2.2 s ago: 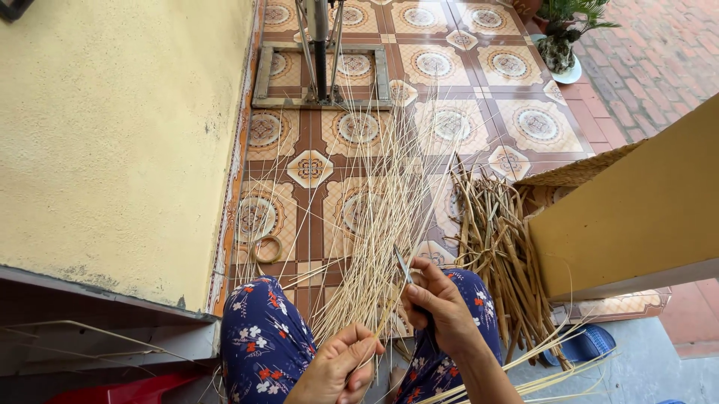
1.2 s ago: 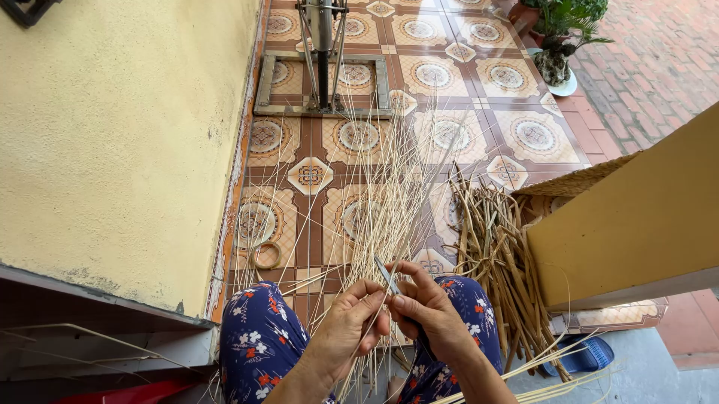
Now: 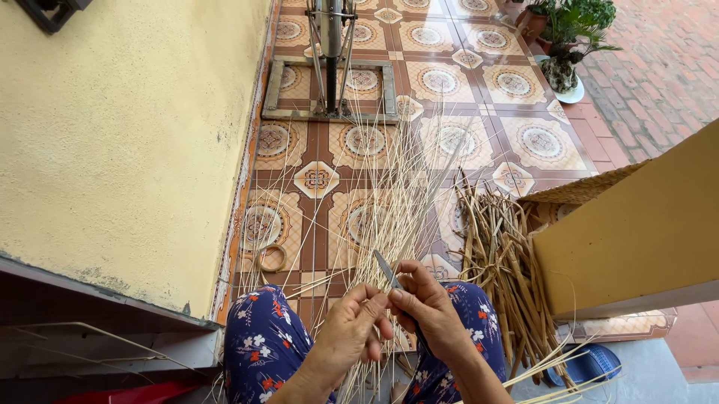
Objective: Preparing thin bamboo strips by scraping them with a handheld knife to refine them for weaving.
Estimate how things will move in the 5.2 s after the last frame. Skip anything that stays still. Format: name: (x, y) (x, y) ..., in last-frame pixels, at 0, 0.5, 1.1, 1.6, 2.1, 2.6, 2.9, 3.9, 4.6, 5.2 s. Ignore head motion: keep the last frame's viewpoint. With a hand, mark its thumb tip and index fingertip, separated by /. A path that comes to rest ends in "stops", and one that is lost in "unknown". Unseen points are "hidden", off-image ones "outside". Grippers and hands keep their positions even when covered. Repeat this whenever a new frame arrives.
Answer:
small knife with black handle: (400, 293) (401, 304) (410, 277) (402, 288) (424, 271) (440, 253) (431, 253) (433, 319) (440, 269) (432, 297)
thin bamboo strip: (390, 287) (388, 298) (401, 281) (391, 292) (414, 271) (430, 253) (422, 258) (396, 248) (412, 258) (392, 284)
left hand: (381, 297)/(390, 310) (371, 317)/(377, 331) (373, 311)/(384, 321) (375, 304)/(387, 318) (373, 333)/(377, 347) (377, 328)/(382, 339) (385, 314)/(395, 324) (364, 232)/(376, 225) (398, 288)/(396, 277) (391, 296)/(400, 293)
right hand: (396, 291)/(391, 272) (394, 297)/(388, 276) (409, 275)/(405, 262) (398, 288)/(392, 262) (419, 268)/(413, 253) (437, 249)/(436, 233) (428, 253)/(426, 237) (425, 279)/(417, 281) (422, 247)/(413, 242) (434, 269)/(413, 257)

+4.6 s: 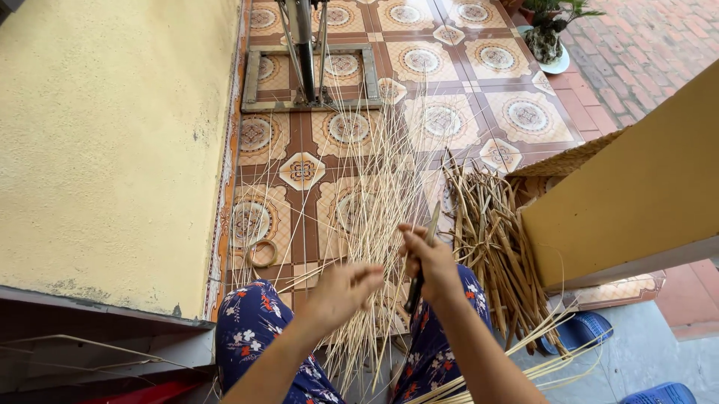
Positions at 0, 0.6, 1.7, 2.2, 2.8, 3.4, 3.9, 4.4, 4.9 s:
small knife with black handle: (425, 258) (416, 287) (425, 362) (425, 361) (422, 352) (415, 364) (412, 344) (405, 353) (400, 347)
thin bamboo strip: (395, 249) (375, 277) (402, 263) (401, 262) (399, 270) (401, 268) (400, 275) (387, 271) (390, 279)
left hand: (382, 280)/(381, 270) (375, 290)/(384, 286) (408, 297)/(416, 286) (408, 298)/(416, 287) (406, 299)/(412, 292) (399, 290)/(408, 292) (398, 297)/(406, 300) (387, 295)/(391, 294) (383, 300)/(389, 300)
right hand: (405, 238)/(397, 233) (415, 259)/(395, 249) (423, 364)/(420, 323) (423, 362)/(419, 324) (420, 352)/(420, 325) (413, 369)/(412, 330) (416, 350)/(415, 324) (408, 357)/(402, 326) (399, 351)/(397, 321)

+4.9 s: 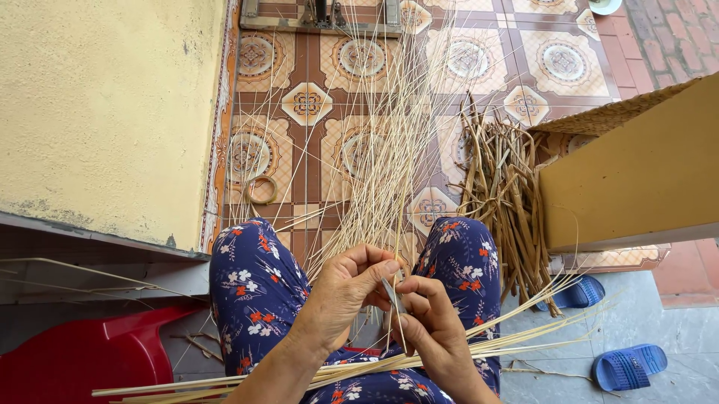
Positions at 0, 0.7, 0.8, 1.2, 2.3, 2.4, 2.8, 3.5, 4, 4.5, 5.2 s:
small knife with black handle: (401, 312) (389, 320) (388, 318) (396, 326) (405, 316) (398, 318) (402, 319) (408, 302) (402, 303) (416, 291) (413, 295)
thin bamboo strip: (398, 241) (371, 275) (370, 276) (378, 287) (391, 295) (385, 303) (391, 295) (393, 287) (388, 285) (395, 274) (391, 277)
left hand: (389, 263)/(394, 263) (361, 291)/(364, 292) (362, 293)/(367, 303) (370, 316)/(363, 319) (364, 340)/(366, 341) (373, 320)/(377, 324) (375, 327)/(368, 329) (350, 352)/(350, 355) (377, 302)/(372, 308) (346, 344)/(341, 348) (368, 304)/(366, 315)
right hand: (400, 316)/(401, 286) (376, 303)/(370, 272) (376, 304)/(372, 271) (382, 315)/(367, 279) (396, 304)/(390, 291) (390, 308)/(384, 296) (392, 309)/(385, 290) (401, 288)/(398, 273) (394, 289)/(388, 270) (407, 272)/(404, 259) (401, 275)/(398, 259)

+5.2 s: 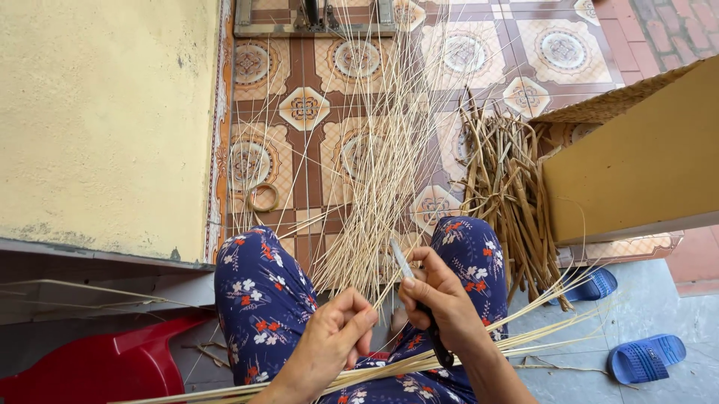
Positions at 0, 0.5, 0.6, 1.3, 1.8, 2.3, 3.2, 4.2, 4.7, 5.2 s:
small knife with black handle: (418, 297) (428, 276) (413, 290) (433, 267) (414, 282) (462, 246) (407, 252) (428, 228) (459, 257) (478, 292)
thin bamboo strip: (395, 281) (409, 261) (397, 274) (413, 253) (395, 274) (425, 235) (383, 186) hidden hidden hidden
thin bamboo strip: hidden hidden hidden hidden hidden hidden hidden hidden (435, 348) (414, 235)
left hand: (373, 308)/(371, 320) (351, 331)/(354, 335) (375, 297)/(381, 300) (342, 335)/(341, 343) (375, 287)/(386, 294) (318, 334)/(325, 342) (393, 164)/(388, 144) (385, 355)/(383, 338) (386, 365)/(388, 358) (359, 280)/(364, 280)
right hand: (405, 277)/(402, 261) (417, 263)/(415, 249) (403, 272)/(401, 257) (426, 253)/(423, 240) (404, 264)/(400, 248) (456, 218)/(454, 207) (389, 244)/(386, 250) (412, 210)/(407, 213) (464, 215)/(444, 208) (481, 266)/(462, 273)

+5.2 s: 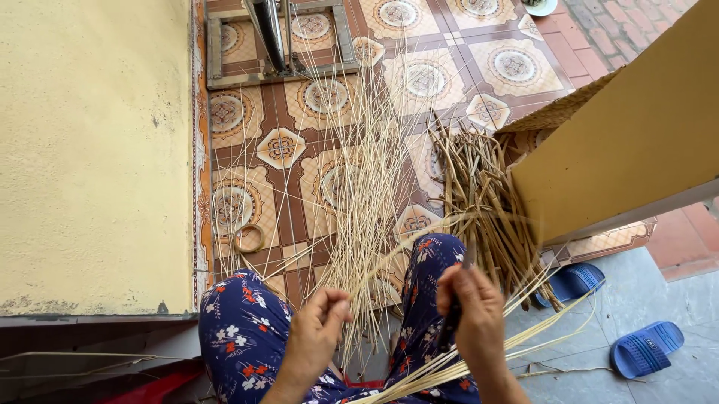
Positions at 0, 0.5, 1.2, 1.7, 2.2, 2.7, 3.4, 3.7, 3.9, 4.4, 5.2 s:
small knife with black handle: (457, 301) (314, 377) (401, 252) (422, 298) (412, 357) (415, 357) (411, 355) (406, 340) (401, 345) (401, 318) (394, 333)
thin bamboo strip: (393, 254) (346, 137) (382, 246) (354, 243) (358, 230) (358, 232) (366, 243) (378, 251) (379, 249) (391, 266) (377, 290)
left hand: (345, 306)/(351, 305) (325, 202)/(332, 193) (373, 324)/(384, 320) (364, 271)/(369, 272) (375, 259)/(381, 257) (379, 261)/(382, 257) (385, 273)/(386, 274) (389, 282)/(394, 284) (377, 277)/(387, 278) (375, 293)/(387, 295) (358, 387)/(344, 389)
right hand: (457, 275)/(441, 285) (299, 398)/(286, 357) (382, 222)/(379, 226) (419, 294)/(408, 289) (414, 353)/(398, 318) (414, 351)/(402, 318) (413, 353)/(403, 325) (412, 345)/(407, 321) (407, 351)/(402, 323) (406, 326)/(404, 303) (380, 317)/(368, 297)

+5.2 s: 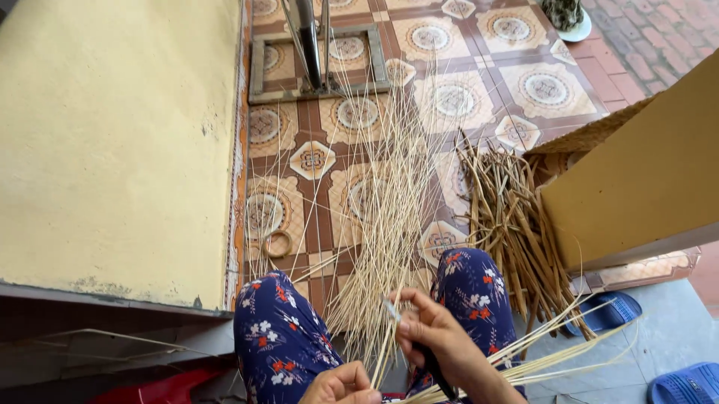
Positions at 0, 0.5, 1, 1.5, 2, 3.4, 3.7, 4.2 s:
small knife with black handle: (413, 340) (408, 297) (409, 295) (405, 322) (404, 328) (417, 305) (428, 285) (399, 309)
thin bamboo strip: (398, 297) (393, 288) (394, 288) (383, 293) (378, 296) (390, 284) (403, 265) (377, 284)
right hand: (400, 323)/(389, 304) (400, 289)/(391, 270) (399, 286)/(395, 274) (385, 296)/(381, 276) (384, 296)/(375, 279) (395, 276)/(390, 268) (411, 257)/(408, 251) (381, 279)/(379, 273)

